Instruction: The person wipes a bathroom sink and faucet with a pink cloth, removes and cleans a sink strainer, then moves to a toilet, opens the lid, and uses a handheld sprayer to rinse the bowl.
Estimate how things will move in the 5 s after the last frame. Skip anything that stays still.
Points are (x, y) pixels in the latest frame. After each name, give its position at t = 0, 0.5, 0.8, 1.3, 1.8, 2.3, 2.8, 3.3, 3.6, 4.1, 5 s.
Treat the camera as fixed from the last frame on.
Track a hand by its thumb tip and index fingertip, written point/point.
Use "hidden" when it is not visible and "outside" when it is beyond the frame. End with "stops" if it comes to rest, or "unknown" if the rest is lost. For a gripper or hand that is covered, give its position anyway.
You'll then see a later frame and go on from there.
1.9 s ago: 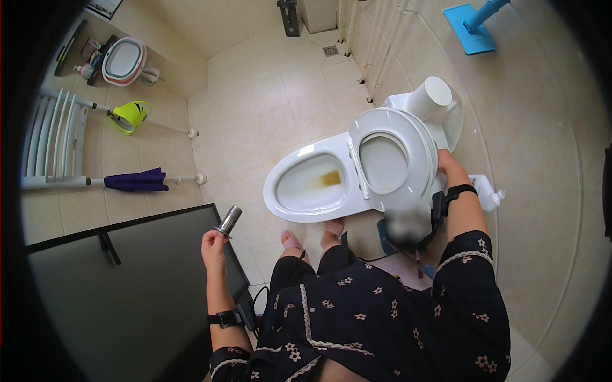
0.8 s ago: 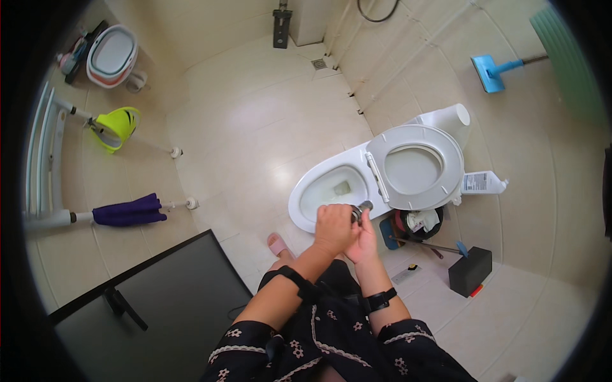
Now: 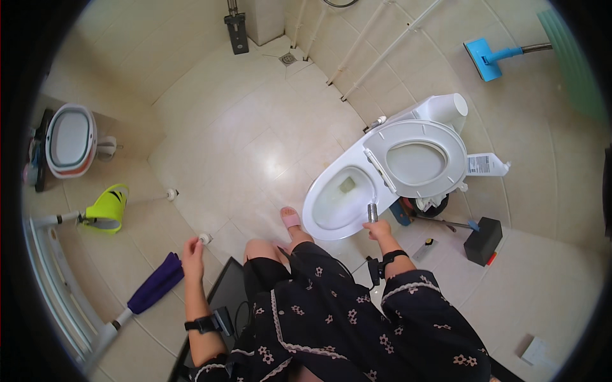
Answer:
metal drain stopper with round cap: (372, 221) (366, 231) (367, 230) (376, 217) (371, 218) (359, 220) (352, 209) (348, 214) (342, 216) (342, 216) (360, 232)
cylindrical metal strainer sleeve: (372, 211) (371, 222) (370, 222) (381, 210) (376, 212) (363, 212) (358, 203) (354, 207) (348, 208) (348, 208) (369, 224)
handheld sprayer with coiled hose: hidden hidden outside outside outside hidden (376, 14) (391, 150) (387, 165) (392, 169) outside
left hand: (200, 243)/(198, 239) (166, 163)/(168, 163) (202, 90)/(203, 90) outside outside outside (350, 28)/(345, 32) (381, 147)/(358, 146) (376, 159)/(356, 160) (381, 158)/(359, 163) outside
right hand: (362, 224)/(369, 229) (358, 229)/(360, 234) (361, 224)/(362, 233) (383, 208)/(380, 218) (380, 214)/(376, 228) (367, 213)/(356, 227) (361, 210)/(347, 214) (353, 211)/(344, 214) (346, 210)/(340, 218) (345, 209)/(341, 219) (370, 230)/(363, 230)

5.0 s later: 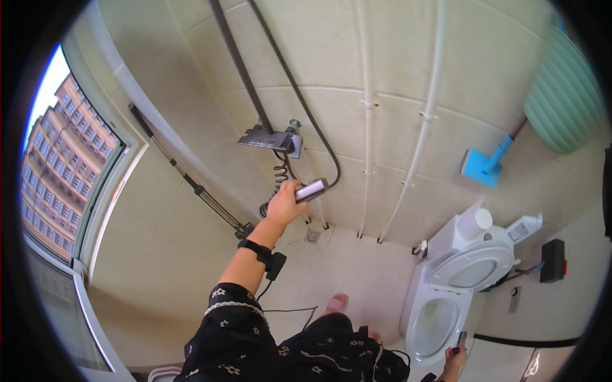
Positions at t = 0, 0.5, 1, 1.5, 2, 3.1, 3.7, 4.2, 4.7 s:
metal drain stopper with round cap: (458, 349) (455, 346) (450, 347) (442, 342) (435, 343) (445, 336) stops
cylindrical metal strainer sleeve: (462, 339) (460, 335) (452, 339) (445, 333) (441, 335) (446, 330) stops
handheld sprayer with coiled hose: (309, 191) (257, 149) (336, 193) (479, 327) (485, 338) (491, 331) (490, 330) (487, 332) (490, 325)
left hand: (304, 203)/(299, 186) (266, 168)/(254, 147) (333, 215)/(328, 197) (443, 317)/(431, 321) (449, 325)/(436, 335) (453, 323)/(440, 335) (453, 325)/(441, 336) (453, 329)/(440, 340) (454, 320)/(442, 331)
right hand: (464, 343)/(459, 346) (464, 339)/(458, 344) (452, 345)/(448, 348) (446, 343)/(443, 342) (444, 340)/(437, 341) (438, 339)/(452, 333) (441, 337)/(452, 334) (455, 339)/(444, 339) (455, 339)/(442, 339)

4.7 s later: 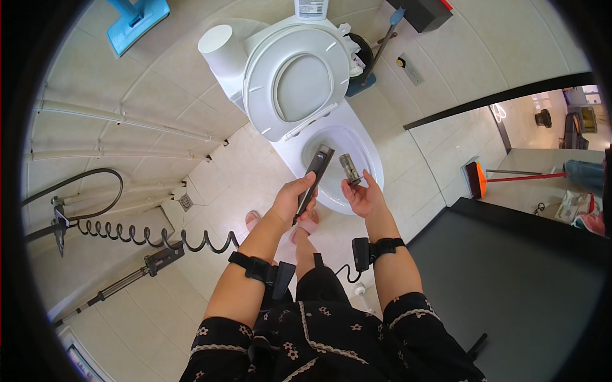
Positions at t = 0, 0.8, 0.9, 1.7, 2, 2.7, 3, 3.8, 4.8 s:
metal drain stopper with round cap: (354, 180) (347, 179) (348, 178) (372, 181) (372, 174) (332, 137) (333, 145) (331, 177) (378, 187)
cylindrical metal strainer sleeve: (348, 166) (341, 171) (341, 171) (358, 170) (364, 164) (323, 122) (324, 129) (319, 170) (369, 184)
handheld sprayer with coiled hose: (314, 179) (319, 173) (319, 173) (193, 182) (91, 224) (49, 251) (52, 250) (47, 252) (47, 252)
left hand: (310, 171)/(314, 195) (316, 172)/(318, 196) (316, 172)/(317, 196) (210, 189)/(200, 176) (107, 222)/(98, 221) (54, 245)/(52, 247) (58, 242)/(58, 243) (300, 186)/(314, 150) (366, 190)/(367, 180)
right hand: (364, 170)/(349, 182) (351, 189)/(349, 171) (352, 188)/(349, 171) (364, 183)/(375, 174) (368, 175)/(375, 169) (330, 127)/(335, 127) (334, 135)/(340, 136) (338, 173)/(346, 168) (381, 178)/(379, 179)

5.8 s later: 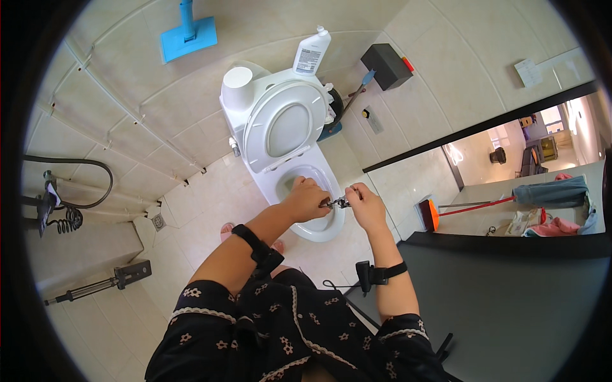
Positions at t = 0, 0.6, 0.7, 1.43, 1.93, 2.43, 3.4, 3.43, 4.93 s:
metal drain stopper with round cap: (341, 202) (353, 195) (356, 194) (338, 192) (332, 193) (321, 181) (321, 184) (321, 184) (327, 193)
cylindrical metal strainer sleeve: (325, 202) (323, 198) (322, 199) (284, 193) (265, 143) (268, 79) (263, 83) stops
white toilet paper roll: (237, 87) (237, 87) (237, 87) (237, 87) (237, 87) (237, 87) (237, 90) (236, 89) (265, 248)
left hand: (326, 212)/(325, 204) (321, 210)/(324, 198) (319, 210)/(323, 197) (282, 204)/(285, 187) (260, 150)/(258, 133) (262, 77)/(268, 72) (240, 97)/(234, 73) (239, 95)/(233, 72) (273, 224)/(286, 217)
right hand: (349, 188)/(351, 192) (362, 183)/(365, 185) (367, 182)/(370, 183) (343, 185)/(351, 189) (333, 186)/(342, 192) (322, 174)/(329, 185) (324, 178)/(329, 190) (324, 178)/(328, 190) (336, 196)/(326, 195)

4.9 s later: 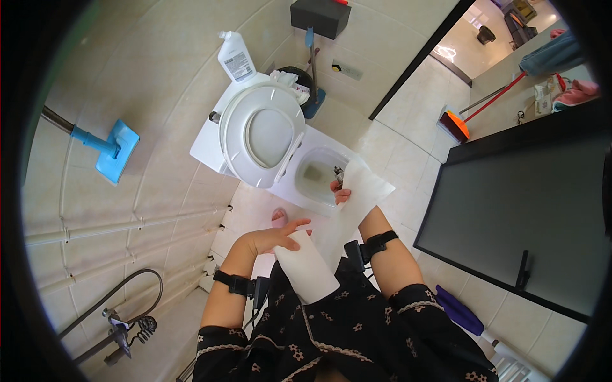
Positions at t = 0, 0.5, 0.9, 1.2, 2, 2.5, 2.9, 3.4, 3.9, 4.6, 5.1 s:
metal drain stopper with round cap: (339, 176) (323, 180) (324, 173) (337, 158) (332, 174) (327, 171) (341, 177) (348, 180) (354, 175) (355, 177) (377, 175)
white toilet paper roll: (306, 266) (292, 263) (297, 260) (252, 246) (196, 137) (192, 142) stops
piece of white toilet paper: (361, 194) (344, 198) (349, 192) (364, 173) (356, 192) (342, 193) (301, 197) (343, 171) (345, 180) (352, 191) (358, 176)
left hand: (298, 245)/(310, 226) (309, 255)/(307, 240) (306, 250)/(303, 241) (256, 244)/(250, 229) (206, 146)/(179, 120) (341, 198)/(331, 189) (302, 202)/(303, 196) (326, 177)/(334, 167) (339, 192)/(349, 180) (342, 180)/(341, 180) (345, 171)/(347, 171)
right hand: (349, 173)/(340, 179) (334, 168)/(319, 178) (337, 160)/(321, 172) (349, 152)/(337, 164) (343, 167)/(334, 177) (347, 164)/(335, 173) (345, 165)/(345, 182) (340, 181)/(354, 175) (345, 177)/(359, 171) (347, 185)/(357, 176) (370, 183)/(381, 174)

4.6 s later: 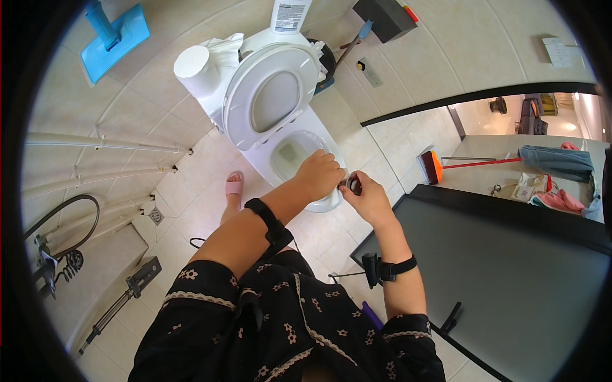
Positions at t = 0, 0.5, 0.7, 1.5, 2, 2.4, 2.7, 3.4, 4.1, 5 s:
metal drain stopper with round cap: (351, 184) (373, 192) (385, 202) (392, 226) (370, 230) (352, 214) (365, 195) (344, 184) (315, 177) (206, 163)
piece of white toilet paper: (337, 193) (348, 182) (338, 173) (332, 155) (339, 65) (334, 59) (334, 59) hidden hidden hidden
left hand: (334, 180)/(333, 180) (340, 172)/(342, 173) (332, 164)/(333, 166) (324, 150)/(326, 144) (326, 61)/(330, 58) (321, 34)/(328, 29) (345, 41)/(347, 36) (139, 205)/(135, 190) (60, 293)/(59, 291) unknown
right hand: (342, 189)/(352, 183) (364, 197)/(376, 192) (379, 206)/(391, 198) (405, 224)/(390, 221) (380, 229)/(368, 228) (362, 212)/(352, 211) (378, 196)/(364, 192) (349, 184)/(349, 176) (325, 173)/(315, 174) (207, 177)/(216, 148)

